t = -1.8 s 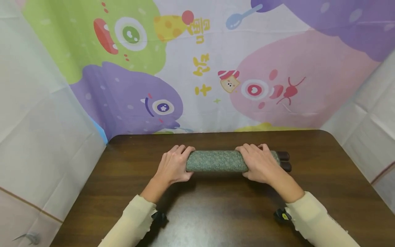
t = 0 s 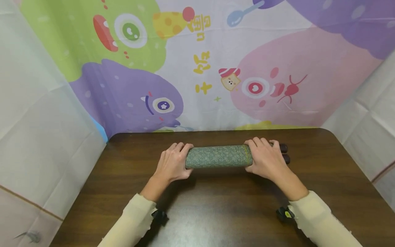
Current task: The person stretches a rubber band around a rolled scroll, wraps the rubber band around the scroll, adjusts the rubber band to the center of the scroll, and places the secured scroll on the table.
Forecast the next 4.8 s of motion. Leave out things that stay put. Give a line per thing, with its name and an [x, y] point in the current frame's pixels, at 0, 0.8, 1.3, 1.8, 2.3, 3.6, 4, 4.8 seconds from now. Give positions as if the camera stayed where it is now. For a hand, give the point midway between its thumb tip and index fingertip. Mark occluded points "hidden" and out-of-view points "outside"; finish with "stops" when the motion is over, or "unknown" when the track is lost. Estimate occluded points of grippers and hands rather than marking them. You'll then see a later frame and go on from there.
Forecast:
yellow rubber band: [246, 155] hidden hidden hidden hidden hidden [235, 156] hidden
right hand: [242, 155] [241, 157] [240, 157] [239, 157] [235, 157] [227, 159] [236, 156] [224, 159]

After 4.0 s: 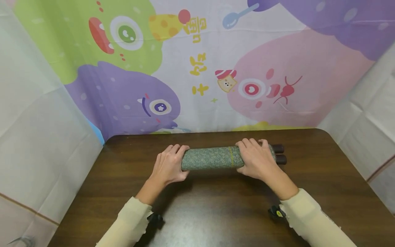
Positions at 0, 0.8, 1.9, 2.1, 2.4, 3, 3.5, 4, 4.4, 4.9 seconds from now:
green patterned rolled scroll: [225, 158] [232, 161] [234, 160] [233, 160] [226, 160] [225, 158] [226, 157] [222, 158] [220, 158] [219, 161]
yellow rubber band: [233, 156] hidden hidden hidden [224, 159] [221, 158] [222, 157] [219, 158] [217, 158] [215, 161]
right hand: [233, 156] [222, 160] [222, 160] [221, 159] [230, 157] [236, 157] [237, 157] [232, 157] [230, 157] [227, 159]

